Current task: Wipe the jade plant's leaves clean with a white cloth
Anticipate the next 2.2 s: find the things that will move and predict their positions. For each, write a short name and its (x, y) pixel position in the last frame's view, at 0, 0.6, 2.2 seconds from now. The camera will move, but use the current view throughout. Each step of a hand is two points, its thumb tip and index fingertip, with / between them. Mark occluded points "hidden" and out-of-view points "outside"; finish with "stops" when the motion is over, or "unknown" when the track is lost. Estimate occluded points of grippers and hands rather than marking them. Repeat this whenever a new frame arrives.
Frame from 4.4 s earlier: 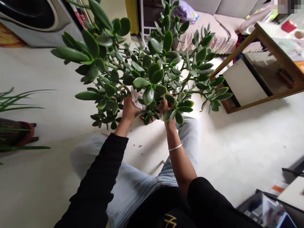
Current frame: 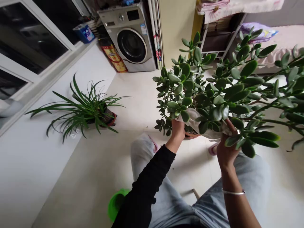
white cloth: (199, 124) (197, 150) (193, 124)
left hand: (187, 110)/(182, 106) (184, 136)/(184, 136) (194, 121)/(187, 117)
right hand: (223, 131)/(226, 119) (223, 147)/(212, 143) (204, 122)/(198, 121)

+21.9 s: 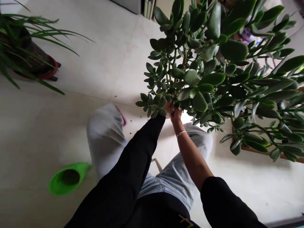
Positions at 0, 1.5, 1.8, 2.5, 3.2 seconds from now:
white cloth: hidden hidden (168, 111) (173, 131) (177, 140)

